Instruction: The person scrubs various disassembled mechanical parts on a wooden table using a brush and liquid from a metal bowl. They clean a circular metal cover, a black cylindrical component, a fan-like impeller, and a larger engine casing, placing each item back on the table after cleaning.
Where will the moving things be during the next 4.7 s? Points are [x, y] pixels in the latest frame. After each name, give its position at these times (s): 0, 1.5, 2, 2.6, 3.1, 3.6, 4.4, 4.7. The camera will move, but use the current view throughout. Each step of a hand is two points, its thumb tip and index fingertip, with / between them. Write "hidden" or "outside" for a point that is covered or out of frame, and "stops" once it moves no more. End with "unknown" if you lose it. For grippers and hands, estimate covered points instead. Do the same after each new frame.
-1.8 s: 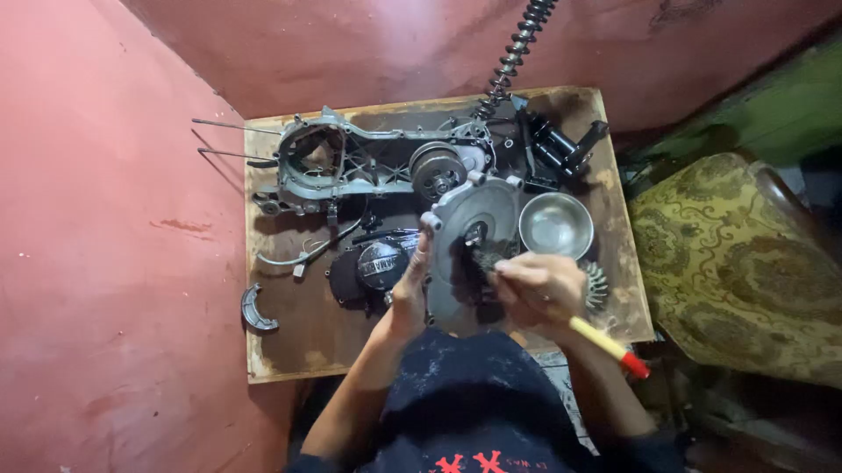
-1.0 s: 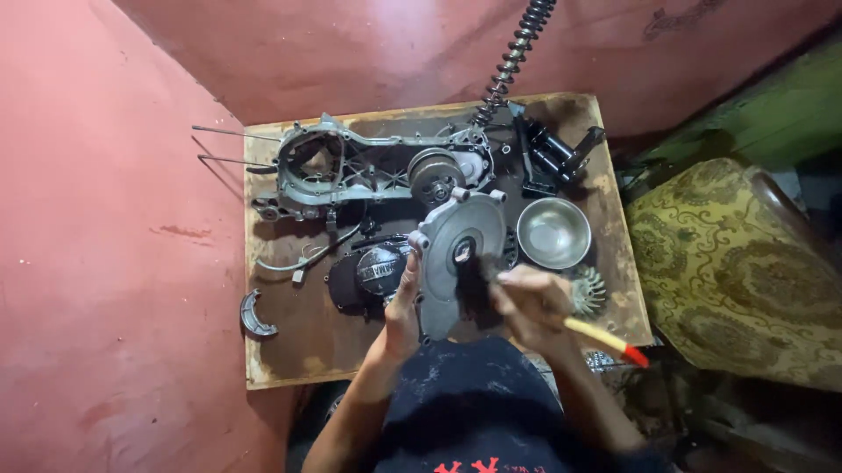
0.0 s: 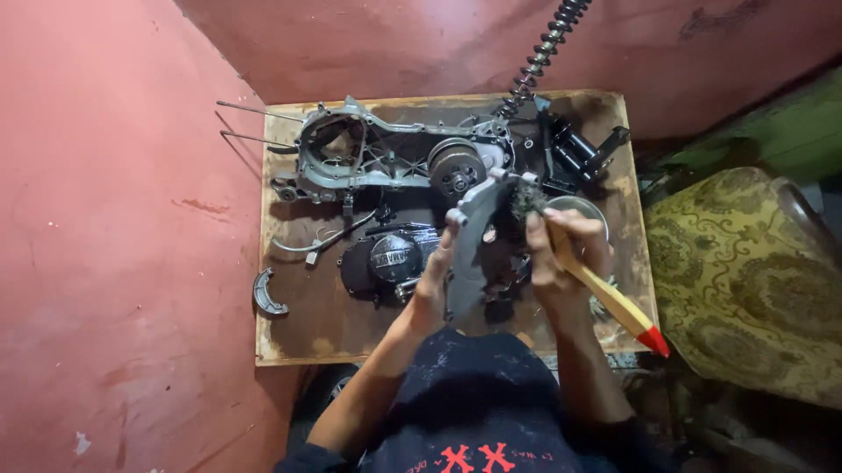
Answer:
round gray metal gear cover: [476, 244] [469, 228] [461, 227] [463, 230] [442, 216] [457, 230] [473, 244] [473, 248]
yellow brush with red tip: [583, 269] [553, 319] [550, 272] [549, 290] [540, 293] [539, 295] [557, 259] [555, 261]
left hand: [442, 244]/[467, 210] [410, 238]/[461, 211] [435, 226]/[475, 217] [463, 238]/[408, 191] [441, 232]/[441, 215] [408, 230]/[460, 215] [407, 243]/[477, 241] [410, 236]/[479, 239]
right hand: [535, 216]/[553, 220] [496, 279]/[502, 272] [504, 227]/[513, 219] [506, 255]/[521, 248] [491, 262]/[494, 251] [492, 259]/[496, 259] [512, 223]/[513, 212] [504, 227]/[511, 225]

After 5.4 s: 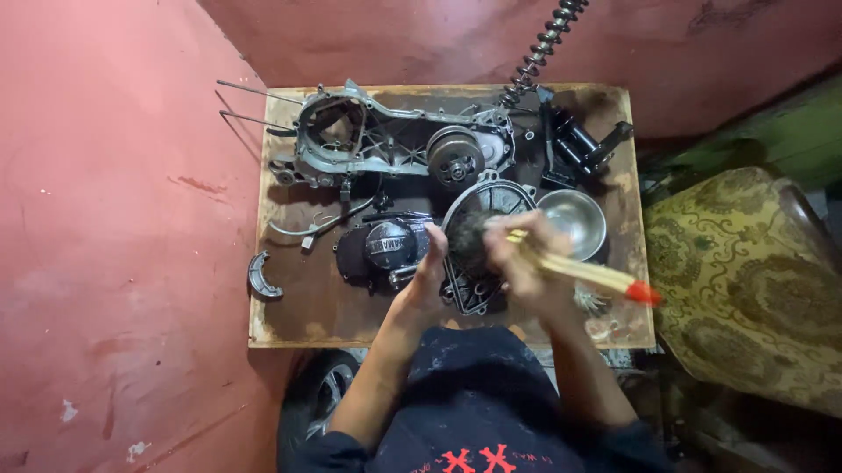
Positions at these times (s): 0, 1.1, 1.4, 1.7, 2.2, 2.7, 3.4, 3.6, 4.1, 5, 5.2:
round gray metal gear cover: [487, 239] [464, 225] [472, 227] [468, 226] [495, 243] [492, 243] [489, 243] [493, 233] [474, 210] [456, 199] [462, 205]
yellow brush with red tip: [550, 261] [534, 301] [536, 304] [541, 294] [540, 317] [529, 331] [580, 262] [560, 286] [545, 297] [552, 275] [551, 251]
left hand: [431, 239]/[476, 234] [395, 213]/[461, 201] [400, 212]/[473, 207] [411, 218]/[473, 212] [440, 214]/[500, 227] [450, 201]/[496, 240] [446, 202]/[492, 221] [440, 198]/[482, 220] [411, 209]/[465, 199] [378, 223]/[425, 188] [398, 201]/[465, 186]
right hand: [495, 237]/[496, 231] [477, 271]/[480, 257] [481, 273]/[479, 266] [490, 268]/[490, 262] [477, 292]/[473, 280] [468, 308]/[454, 298] [517, 234]/[522, 216] [497, 246]/[499, 235] [490, 273]/[490, 252] [504, 234]/[492, 222] [505, 210]/[504, 195]

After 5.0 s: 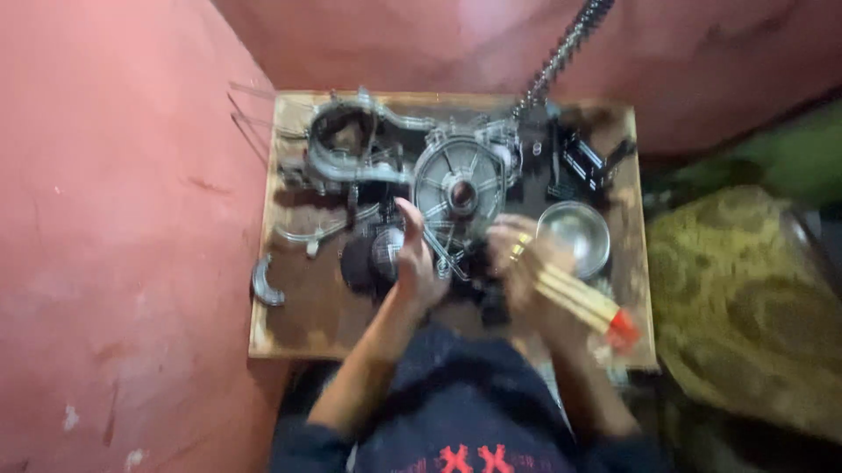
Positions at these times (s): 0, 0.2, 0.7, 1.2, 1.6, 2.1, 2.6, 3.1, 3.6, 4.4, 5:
round gray metal gear cover: [459, 205] [465, 210] [466, 216] [467, 220] [461, 218] [476, 229] [484, 236] [476, 239] [480, 246] [481, 246] [485, 252]
yellow brush with red tip: [553, 280] [552, 256] [558, 262] [551, 287] [550, 285] [571, 277] [590, 260] [570, 280] [540, 301] [533, 298] [530, 314]
left hand: [382, 226]/[429, 194] [403, 205]/[468, 192] [405, 213]/[464, 196] [400, 215]/[463, 199] [395, 216]/[452, 195] [404, 220]/[471, 206] [418, 228]/[482, 223] [422, 225]/[473, 224] [428, 230]/[469, 233] [427, 222]/[474, 228] [433, 232]/[481, 247]
right hand: [505, 240]/[494, 227] [507, 216]/[507, 202] [512, 232]/[507, 219] [493, 261]/[487, 252] [501, 248]/[505, 231] [550, 245]/[528, 228] [561, 205]/[563, 201] [524, 250]/[524, 236] [483, 281]/[484, 261] [474, 267]/[471, 251] [472, 291]/[469, 270]

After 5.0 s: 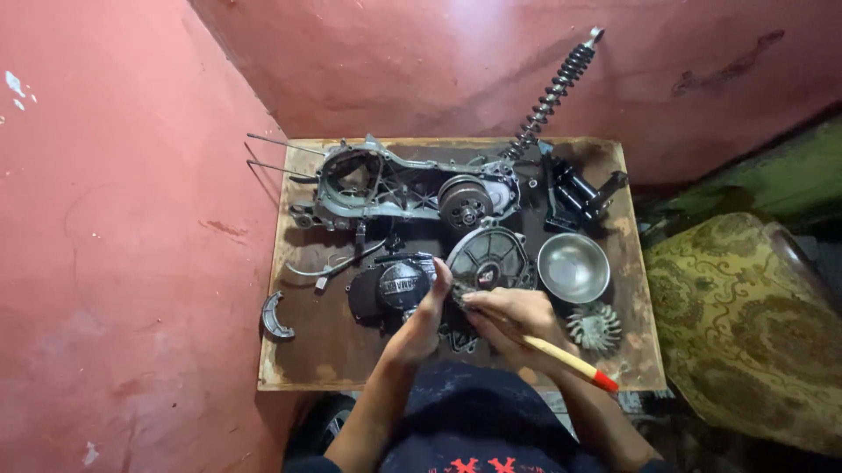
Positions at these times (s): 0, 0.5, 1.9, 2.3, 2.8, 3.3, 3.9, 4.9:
round gray metal gear cover: [485, 281] [479, 285] [485, 277] [479, 281] [469, 270] [468, 265] [475, 267] [471, 272]
yellow brush with red tip: [530, 340] [543, 314] [543, 315] [536, 303] [505, 314] [528, 291] [529, 294] [535, 287]
left hand: [435, 263]/[482, 276] [431, 270]/[457, 265] [431, 256]/[467, 252] [432, 255]/[482, 261] [425, 255]/[462, 263] [430, 251]/[446, 237] [431, 246]/[468, 240] [433, 256]/[462, 250]
right hand: [473, 319]/[470, 299] [493, 289]/[495, 269] [493, 282]/[495, 266] [487, 286]/[486, 268] [459, 293]/[455, 279] [489, 263]/[489, 247] [487, 268]/[486, 253] [495, 271]/[489, 256]

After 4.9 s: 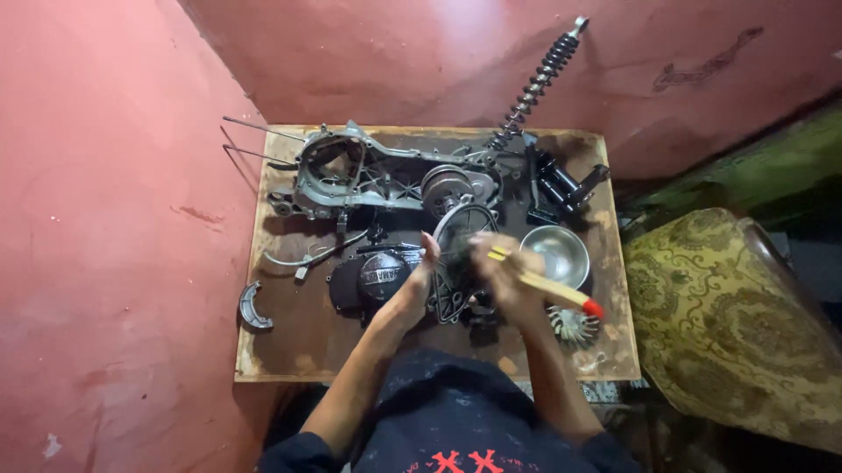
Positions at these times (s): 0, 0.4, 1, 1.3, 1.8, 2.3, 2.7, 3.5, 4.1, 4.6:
yellow brush with red tip: [525, 275] [535, 256] [525, 281] [518, 289] [539, 273] [549, 258] [524, 301] [547, 285] [550, 261] [536, 278]
left hand: [422, 242]/[451, 237] [433, 244]/[451, 232] [431, 253]/[446, 238] [438, 246]/[459, 236] [448, 259]/[469, 249] [440, 248]/[463, 239] [416, 235]/[471, 238] [390, 224]/[449, 219] [455, 279]/[454, 243] [423, 240]/[476, 249]
right hand: [485, 257]/[480, 243] [487, 234]/[489, 217] [488, 248]/[489, 230] [468, 266]/[472, 249] [497, 236]/[507, 224] [506, 223]/[513, 204] [470, 288]/[468, 269] [477, 278]/[482, 271] [514, 222]/[520, 205] [492, 254]/[492, 234]

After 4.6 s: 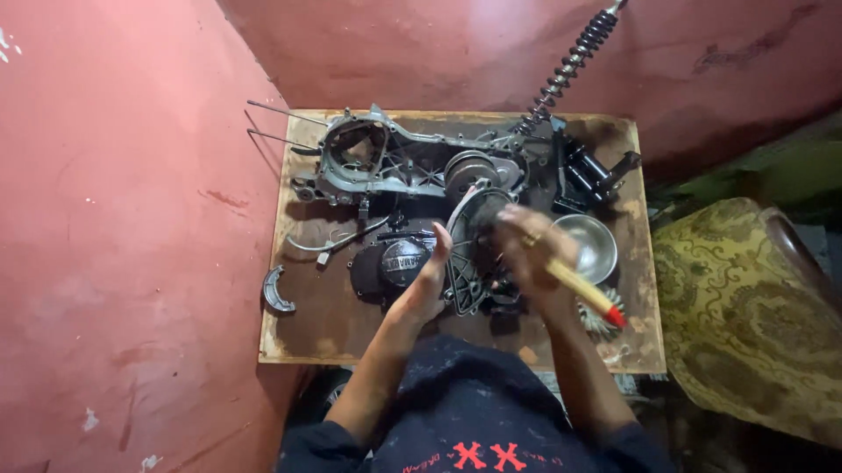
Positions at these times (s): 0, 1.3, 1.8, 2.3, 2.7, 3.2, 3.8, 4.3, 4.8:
round gray metal gear cover: [478, 247] [469, 214] [478, 220] [480, 218] [476, 224] [479, 223] [477, 226] [480, 232] [463, 211]
yellow brush with red tip: [550, 263] [548, 279] [562, 266] [540, 293] [569, 235] [555, 271] [561, 247] [555, 270] [570, 267]
left hand: [433, 223]/[487, 233] [391, 205]/[471, 199] [410, 211]/[474, 202] [421, 206]/[492, 215] [420, 214]/[479, 206] [425, 215]/[481, 209] [426, 215]/[483, 210] [432, 224]/[483, 217] [439, 209]/[455, 208]
right hand: [504, 237]/[505, 217] [503, 244]/[508, 233] [472, 279]/[474, 263] [491, 253]/[495, 248] [532, 203]/[536, 191] [478, 289]/[481, 271] [481, 262]/[490, 248] [508, 236]/[510, 228] [536, 239]/[541, 222]

